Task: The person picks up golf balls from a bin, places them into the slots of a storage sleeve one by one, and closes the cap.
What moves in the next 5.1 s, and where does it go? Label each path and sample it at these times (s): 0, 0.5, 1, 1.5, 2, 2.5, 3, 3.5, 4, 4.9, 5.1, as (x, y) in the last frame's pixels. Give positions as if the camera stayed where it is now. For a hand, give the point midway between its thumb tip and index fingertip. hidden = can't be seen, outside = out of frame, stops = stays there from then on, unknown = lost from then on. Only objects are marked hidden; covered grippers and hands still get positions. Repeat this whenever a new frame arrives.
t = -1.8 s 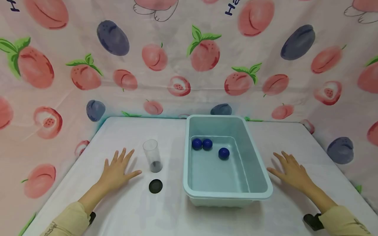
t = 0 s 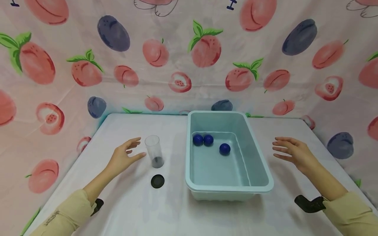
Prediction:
left hand: (145, 146) (153, 143) (161, 145) (162, 147) stops
right hand: (276, 139) (270, 134) (262, 128) (252, 122) (237, 119) (225, 119) (218, 124) (219, 130) (219, 135) (219, 145) (218, 143)

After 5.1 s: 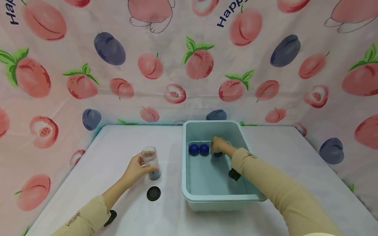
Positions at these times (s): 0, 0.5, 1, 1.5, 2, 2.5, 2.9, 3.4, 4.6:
clear plastic tube sleeve: (151, 163) (155, 163) (161, 161) (167, 146) (166, 142) (167, 145) (172, 146) (171, 143) (167, 145)
blue golf ball: (217, 152) (212, 148) (208, 141) (207, 132) (202, 127) (191, 126) (189, 127) (176, 134) (162, 157)
left hand: (158, 160) (161, 160) (165, 157) (172, 142) (171, 137) (173, 139) (178, 138) (177, 138) (173, 139)
right hand: (213, 152) (207, 148) (203, 140) (203, 129) (200, 123) (189, 121) (188, 121) (184, 123) (197, 129)

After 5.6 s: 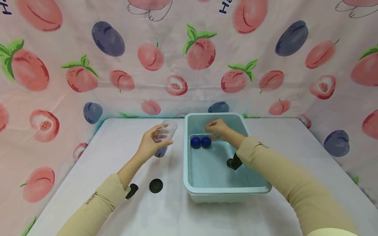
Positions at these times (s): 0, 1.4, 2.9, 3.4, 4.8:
clear plastic tube sleeve: (165, 139) (166, 142) (165, 142) (167, 139) (173, 139)
blue golf ball: (206, 142) (206, 148) (201, 136) (200, 130) (185, 121)
left hand: (171, 133) (172, 136) (172, 136) (174, 134) (179, 133)
right hand: (206, 129) (203, 145) (200, 132) (200, 125) (188, 115)

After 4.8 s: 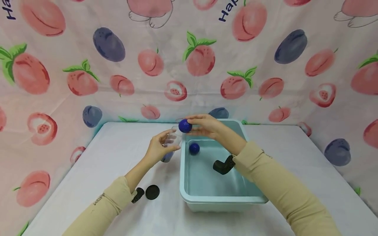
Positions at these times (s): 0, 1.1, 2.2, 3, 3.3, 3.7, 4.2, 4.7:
clear plastic tube sleeve: (172, 144) (169, 144) (164, 147) (165, 146) (167, 148) (166, 147) (168, 147) (169, 146)
blue golf ball: (167, 156) (164, 157) (160, 160) (161, 158) (163, 159) (162, 160) (163, 160) (165, 159)
blue golf ball: (185, 126) (168, 144) (164, 148) (165, 146) (166, 148) (166, 147) (167, 146) (169, 146)
blue golf ball: (194, 149) (194, 149) (194, 149) (195, 153) (195, 157) (194, 154) (195, 150) (197, 138)
left hand: (179, 138) (176, 138) (171, 142) (172, 140) (173, 141) (173, 141) (174, 141) (176, 139)
right hand: (187, 120) (192, 126) (197, 137) (195, 148) (192, 154) (191, 151) (193, 145) (196, 133)

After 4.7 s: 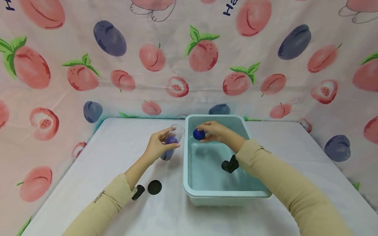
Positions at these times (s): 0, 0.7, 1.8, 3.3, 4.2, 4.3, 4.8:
clear plastic tube sleeve: (172, 142) (169, 139) (171, 141) (143, 154) (139, 158) stops
blue golf ball: (167, 155) (165, 152) (166, 154) (145, 165) stops
blue golf ball: (171, 142) (168, 139) (169, 143) (143, 156) (140, 158) stops
blue golf ball: (199, 134) (196, 126) (174, 133) (141, 147) (136, 151) stops
left hand: (178, 135) (175, 133) (176, 135) (146, 146) (143, 150) stops
right hand: (198, 129) (196, 121) (185, 118) (168, 144) (136, 189) (138, 189) (144, 184)

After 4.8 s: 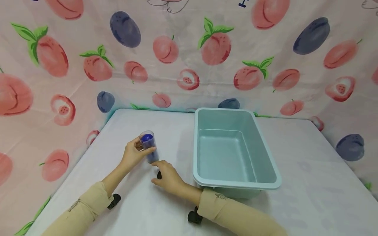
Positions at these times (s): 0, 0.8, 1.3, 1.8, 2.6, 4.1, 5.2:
round black cap: (161, 176) (161, 177) (162, 174) (159, 171) (153, 174) (170, 134) (157, 118)
right hand: (153, 172) (161, 177) (162, 173) (158, 171) (150, 173) (165, 135) (152, 120)

